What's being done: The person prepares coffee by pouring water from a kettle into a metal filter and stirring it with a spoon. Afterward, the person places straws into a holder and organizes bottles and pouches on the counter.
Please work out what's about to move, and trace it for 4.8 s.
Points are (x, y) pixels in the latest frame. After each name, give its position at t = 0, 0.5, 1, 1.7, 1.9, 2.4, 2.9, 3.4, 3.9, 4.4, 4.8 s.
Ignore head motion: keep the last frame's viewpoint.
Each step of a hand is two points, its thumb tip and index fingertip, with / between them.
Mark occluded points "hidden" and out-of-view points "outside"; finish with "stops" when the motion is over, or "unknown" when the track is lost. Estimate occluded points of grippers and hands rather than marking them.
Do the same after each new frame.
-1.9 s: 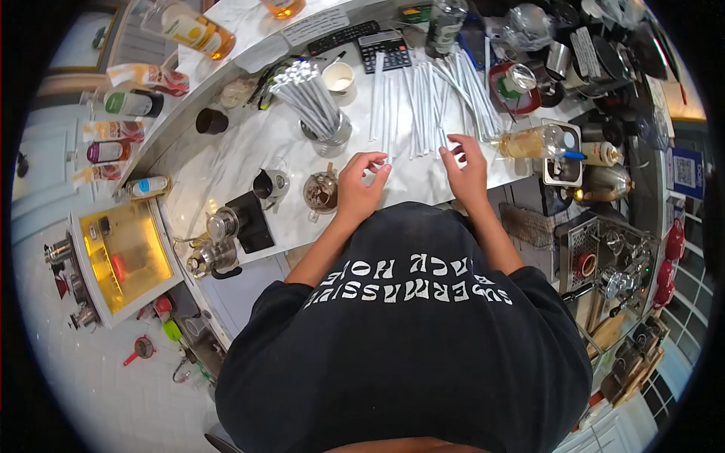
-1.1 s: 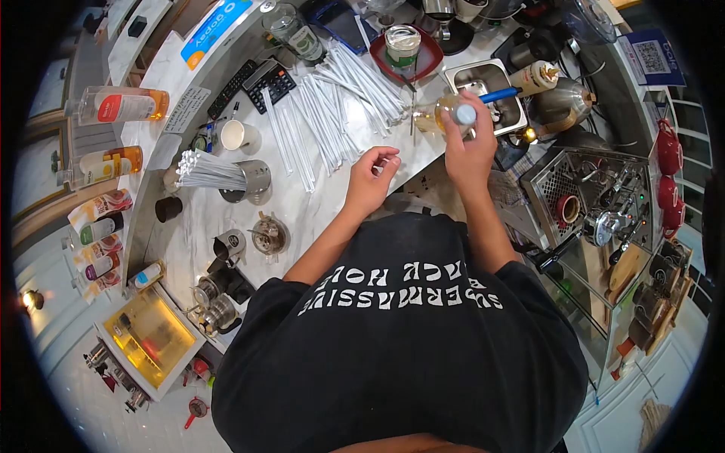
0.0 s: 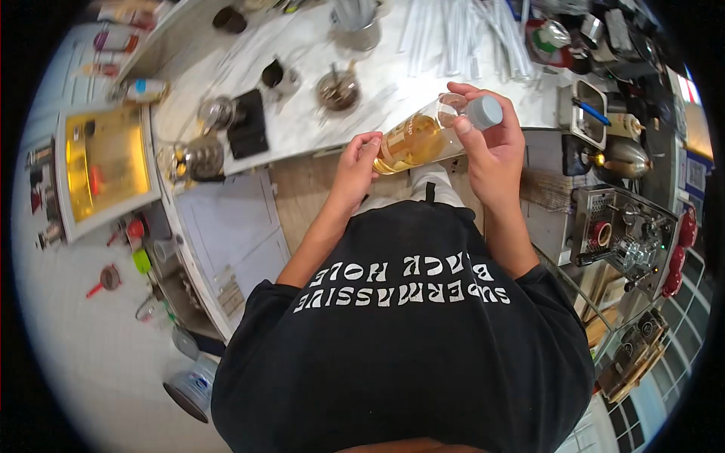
yellow syrup bottle: (425, 137) (290, 210) (226, 198) (126, 187) (105, 182) (102, 144) (132, 105) stops
dark amber syrup bottle: (116, 41) (116, 41) (116, 41) (116, 41) (116, 41) (116, 41) (116, 41) (116, 41) (116, 41) (113, 39) (123, 67)
left hand: (375, 139)/(382, 138) (269, 222)/(276, 213) (223, 219)/(228, 207) (142, 205)/(141, 193) (125, 197)/(121, 186) (122, 199)/(117, 187) (126, 203)/(126, 195) (126, 203)/(126, 195) (128, 193)/(130, 185) (128, 190)/(130, 183) (133, 184)/(134, 176)
right hand: (454, 119)/(465, 92) (255, 217)/(255, 190) (182, 206)/(176, 181) (94, 190)/(94, 172) (79, 182)/(79, 168) (91, 130)/(95, 113) (127, 93)/(130, 79) (129, 87)/(133, 72) (83, 73)/(87, 55) unknown

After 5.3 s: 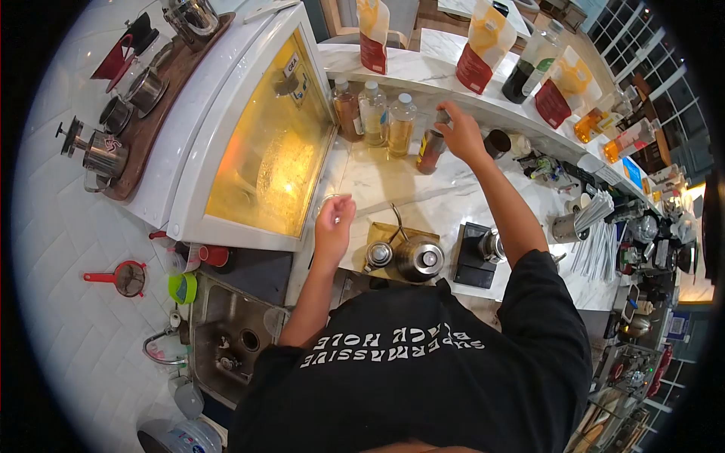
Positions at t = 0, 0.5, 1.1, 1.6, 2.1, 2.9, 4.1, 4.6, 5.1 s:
dark amber syrup bottle: (433, 145) (424, 135) (423, 125) stops
red and yellow pouch: (373, 36) (373, 36) (373, 36) (372, 29) (324, 27) (314, 24) stops
red and yellow pouch: (485, 48) (485, 48) (485, 48) (485, 48) (485, 48) (485, 48) (346, 27) (354, 28) (354, 28)
left hand: (353, 204)/(350, 197) (404, 156)/(395, 146) (391, 156)/(385, 144) (370, 193)/(365, 172) (374, 192)/(366, 169) (374, 194)/(366, 173) (367, 213)/(363, 182) (367, 211)/(364, 182) (385, 164)/(374, 142)
right hand: (438, 124)/(441, 108) (429, 116)/(432, 99) (425, 104)/(429, 85) (364, 24)/(379, 15) (324, 10)/(333, 9) (506, 22)/(516, 17) (353, 11)/(356, 9) (412, 34)/(418, 21) (528, 93)/(524, 81)

